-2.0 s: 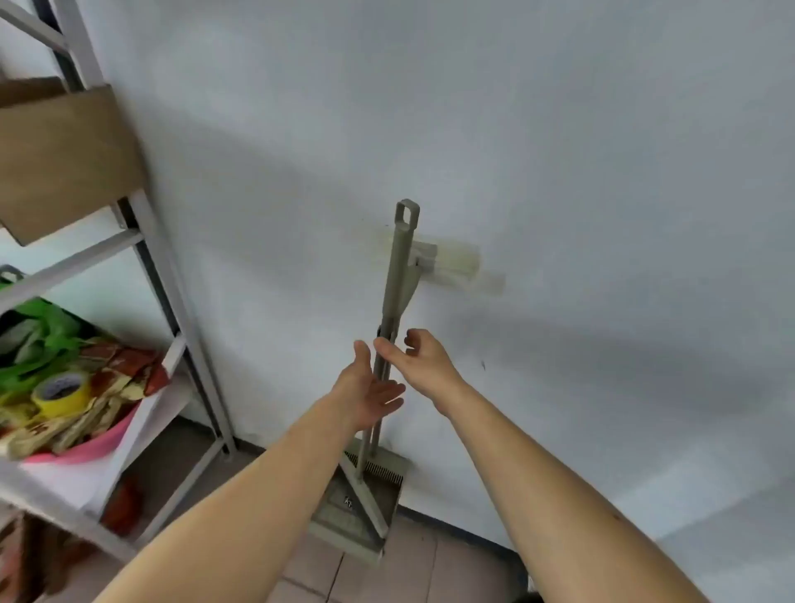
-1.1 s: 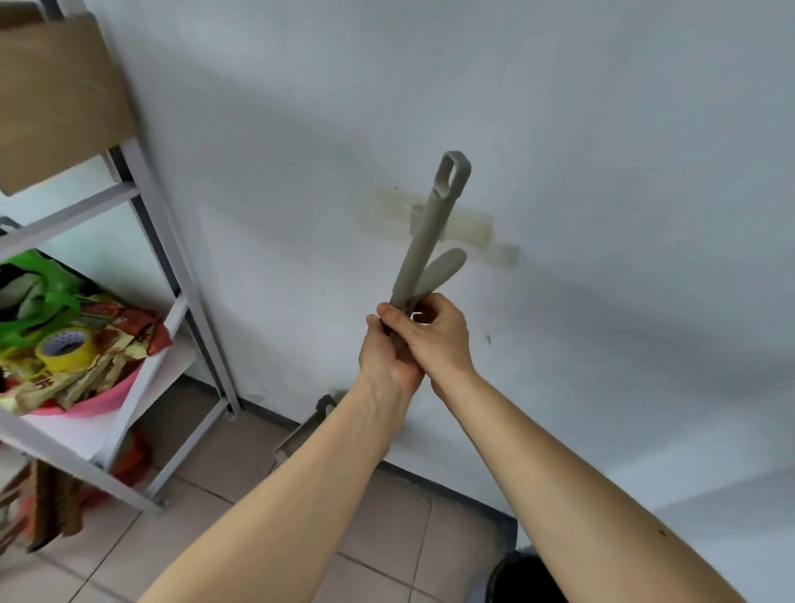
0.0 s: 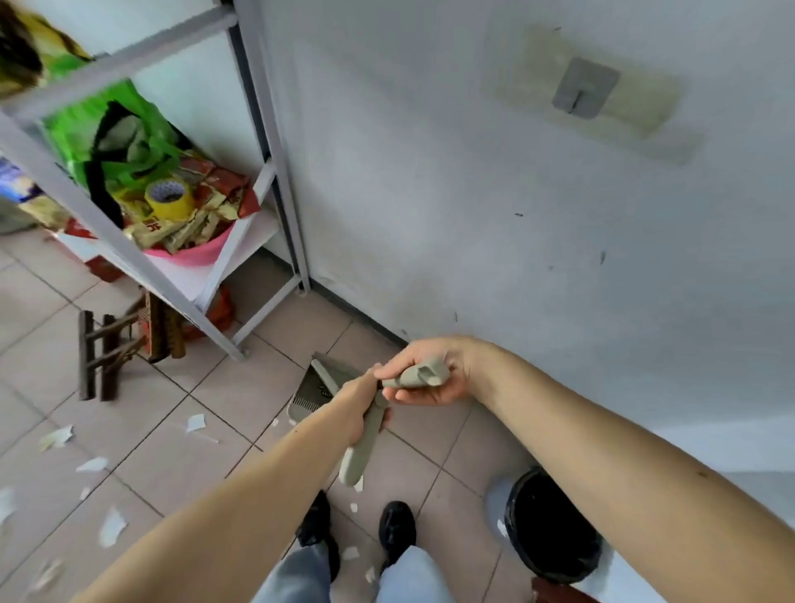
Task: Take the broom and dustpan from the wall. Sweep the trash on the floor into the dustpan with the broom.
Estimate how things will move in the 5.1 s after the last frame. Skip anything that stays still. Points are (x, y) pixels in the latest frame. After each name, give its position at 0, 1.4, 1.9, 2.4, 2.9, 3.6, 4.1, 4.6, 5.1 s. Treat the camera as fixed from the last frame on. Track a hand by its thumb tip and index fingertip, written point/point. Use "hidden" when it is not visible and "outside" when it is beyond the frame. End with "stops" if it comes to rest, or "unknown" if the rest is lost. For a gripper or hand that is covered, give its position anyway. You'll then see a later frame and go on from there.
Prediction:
grey-green broom: (393, 382) (374, 456) (361, 466) (369, 541) (383, 516) (343, 554) outside (352, 547) outside
grey-green long-handled dustpan: (320, 393) (297, 563) (299, 573) (307, 568) (311, 581) outside outside outside outside
left hand: (382, 372)/(388, 395) outside outside outside outside outside outside outside outside
right hand: (376, 381)/(379, 391) (417, 475)/(418, 476) (400, 481)/(400, 481) (430, 524)/(427, 529) (428, 530)/(426, 533) (393, 553)/(395, 565) outside (399, 560)/(410, 558) outside

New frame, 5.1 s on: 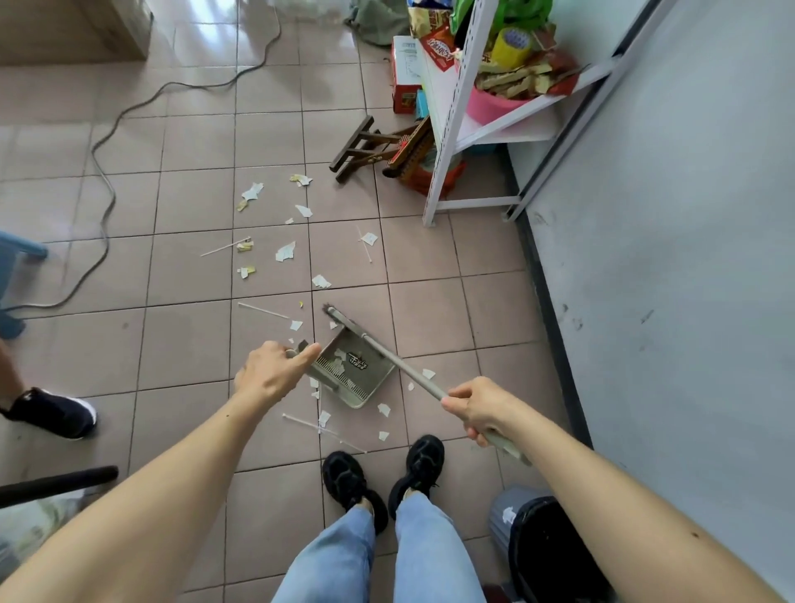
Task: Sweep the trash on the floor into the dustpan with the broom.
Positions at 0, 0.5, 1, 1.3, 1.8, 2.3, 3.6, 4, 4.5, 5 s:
grey-green broom: (405, 368) (489, 389) (455, 402) (364, 394) (372, 432) (324, 418) (210, 372) (200, 271) (152, 299) (104, 260)
grey-green long-handled dustpan: (350, 367) (351, 383) (321, 353) (310, 346) (300, 353) (281, 279) (251, 255) (248, 238) (201, 211) (140, 160)
paper scraps and litter: (298, 313) (298, 313) (298, 313) (298, 313) (298, 313) (298, 313) (298, 313) (285, 272) (245, 230) (245, 230)
left hand: (318, 343)/(297, 381) (308, 346)/(281, 367) (301, 314)/(272, 320) (302, 305)/(274, 310) (294, 292)/(254, 292) (298, 234)/(273, 225) (284, 234)/(277, 209) (280, 225)/(273, 199) (233, 183)/(230, 167) (175, 125)/(173, 113)
right hand: (445, 400)/(445, 401) (505, 434)/(513, 440) (444, 447)/(454, 461) (351, 439)/(354, 451) (353, 482)/(354, 497) (282, 430)/(270, 450) (165, 359)/(151, 373) (151, 274)/(156, 286) (113, 288)/(101, 300) (74, 247)/(63, 255)

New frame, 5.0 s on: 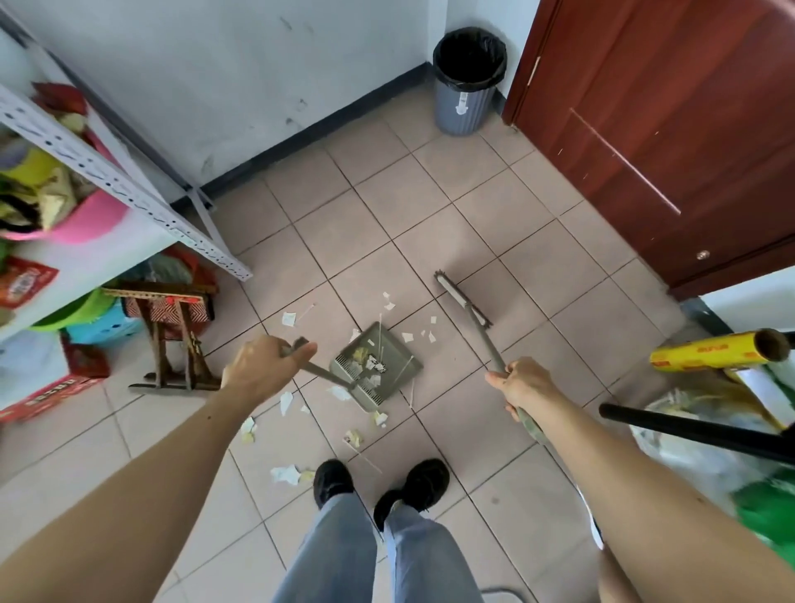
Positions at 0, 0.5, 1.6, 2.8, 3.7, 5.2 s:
grey-green broom: (484, 338) (387, 410) (326, 411) (444, 394) (394, 387) (243, 444)
grey-green long-handled dustpan: (371, 367) (324, 400) (253, 410) (341, 393) (270, 419) (115, 526)
paper scraps and litter: (352, 398) (344, 386) (285, 393) (343, 383) (262, 417) (108, 525)
left hand: (316, 341)/(298, 368) (293, 362)/(267, 396) (211, 396)/(201, 432) (315, 370)/(293, 399) (229, 396)/(213, 432) (58, 524)/(64, 563)
right hand: (489, 375)/(501, 384) (412, 445)/(427, 448) (357, 456)/(377, 438) (456, 436)/(475, 439) (411, 427)/(412, 429) (266, 478)/(286, 468)

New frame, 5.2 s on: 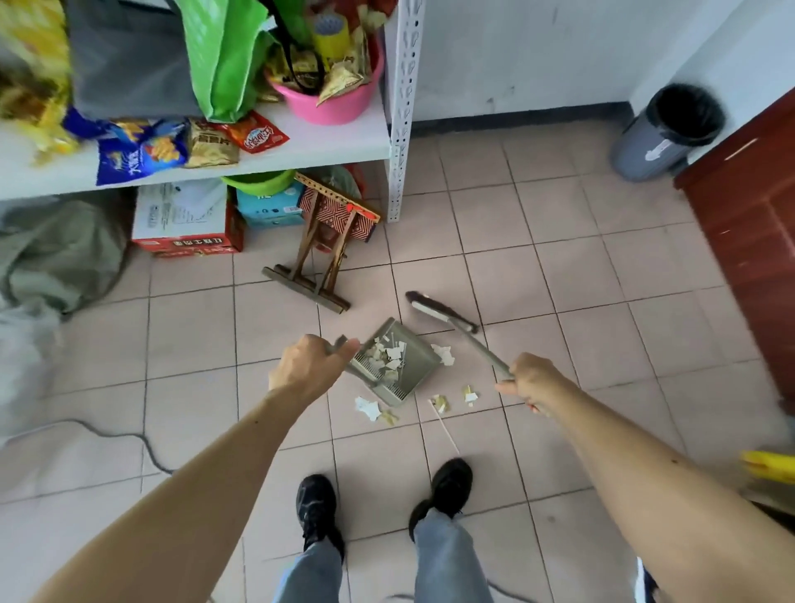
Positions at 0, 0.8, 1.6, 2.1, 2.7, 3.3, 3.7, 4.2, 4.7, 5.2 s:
grey-green broom: (479, 348) (515, 468) (452, 474) (444, 388) (426, 403) (432, 410) (424, 450) (471, 548) outside outside
grey-green long-handled dustpan: (393, 362) (367, 410) (373, 427) (346, 414) (339, 387) (334, 404) (333, 428) (327, 551) (238, 601) (206, 587)
paper scraps and litter: (385, 358) (365, 403) (367, 426) (340, 406) (332, 380) (330, 394) (327, 421) (324, 533) (235, 587) (205, 580)
left hand: (354, 337)/(335, 373) (357, 369)/(325, 383) (357, 380)/(323, 404) (316, 371)/(292, 402) (318, 345)/(300, 376) (319, 356)/(297, 387) (313, 385)/(285, 415) (280, 500)/(253, 529) (196, 544)/(160, 573) (181, 535)/(149, 564)
right hand: (501, 385)/(514, 385) (511, 515)/(523, 530) (472, 537)/(488, 532) (441, 433)/(458, 434) (456, 470)/(474, 457) (446, 466)/(464, 467) (455, 521)/(473, 510) outside outside outside

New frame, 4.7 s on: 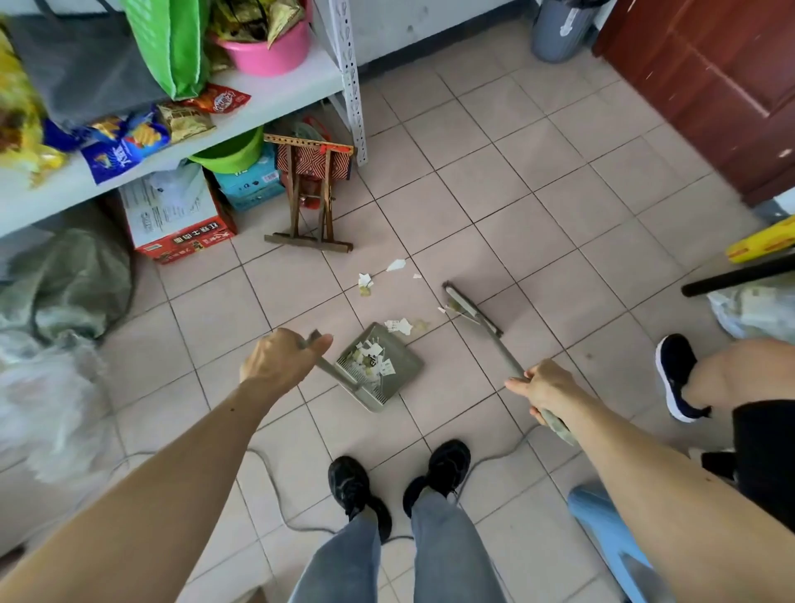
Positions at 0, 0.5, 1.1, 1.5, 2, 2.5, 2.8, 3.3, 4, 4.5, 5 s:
grey-green broom: (502, 349) (430, 379) (428, 332) (415, 286) (365, 326) (389, 309) (368, 344) (395, 324) (433, 299) (579, 153) outside
grey-green long-handled dustpan: (376, 367) (347, 371) (329, 358) (298, 328) (296, 321) (293, 337) (296, 339) (305, 338) (359, 295) (522, 160) outside
paper scraps and litter: (370, 358) (345, 365) (323, 351) (323, 351) (289, 317) (292, 334) (292, 334) (292, 334) (356, 290) (522, 155) outside
left hand: (329, 332)/(310, 367) (314, 338)/(296, 372) (286, 328)/(276, 366) (260, 300)/(253, 338) (263, 281)/(258, 317) (257, 301)/(250, 339) (266, 306)/(257, 343) (274, 305)/(263, 343) (332, 248)/(318, 284) (483, 88)/(462, 127) outside
right hand: (509, 383)/(523, 388) (440, 411)/(457, 418) (448, 366)/(466, 375) (422, 314)/(433, 321) (393, 358)/(409, 353) (402, 335)/(416, 332) (384, 370)/(404, 373) (404, 355)/(425, 354) (455, 334)/(474, 338) (606, 189)/(617, 199) (688, 11)/(692, 37)

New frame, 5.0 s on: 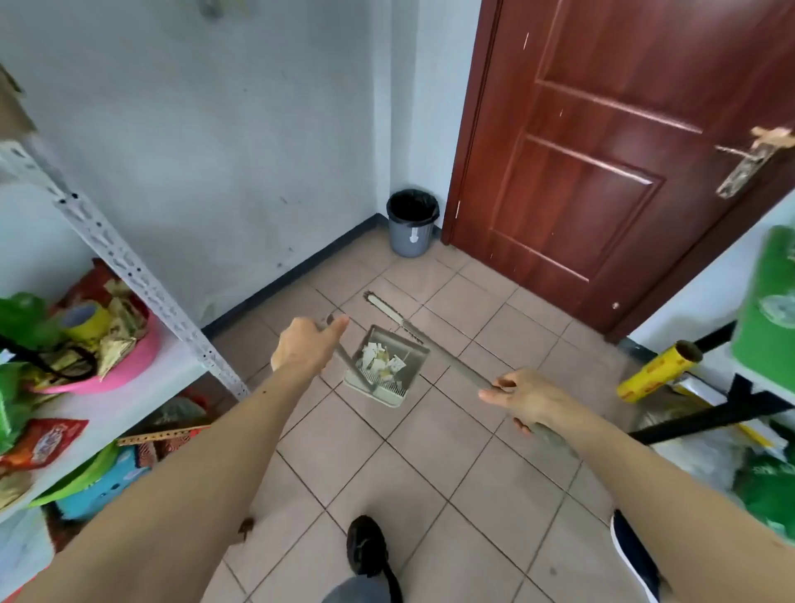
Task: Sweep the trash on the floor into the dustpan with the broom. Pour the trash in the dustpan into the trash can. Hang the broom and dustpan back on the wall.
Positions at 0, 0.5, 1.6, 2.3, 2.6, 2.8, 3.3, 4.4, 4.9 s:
grey-green broom: (448, 357) (468, 230) (479, 137) (482, 137) (483, 135) (482, 135) (480, 112) (428, 56) (422, 62)
grey-green long-handled dustpan: (384, 367) (392, 214) (425, 103) (429, 107) (431, 105) (433, 105) (436, 88) (435, 144) (443, 121)
paper scraps and litter: (381, 364) (390, 212) (422, 102) (435, 122) (440, 128) hidden hidden hidden hidden
left hand: (345, 315)/(338, 347) (365, 175)/(356, 203) (420, 90)/(407, 102) (446, 139)/(433, 140) (437, 154)/(431, 151) (438, 150)/(432, 149) (442, 104)/(429, 106) (432, 70)/(399, 75) (426, 37)/(400, 47)
right hand: (479, 390)/(494, 395) (482, 246)/(493, 260) (490, 143)/(493, 157) (490, 141)/(493, 154) (490, 140)/(495, 152) (489, 137)/(496, 149) (487, 108)/(493, 126) outside/(414, 24) (419, 22)/(412, 9)

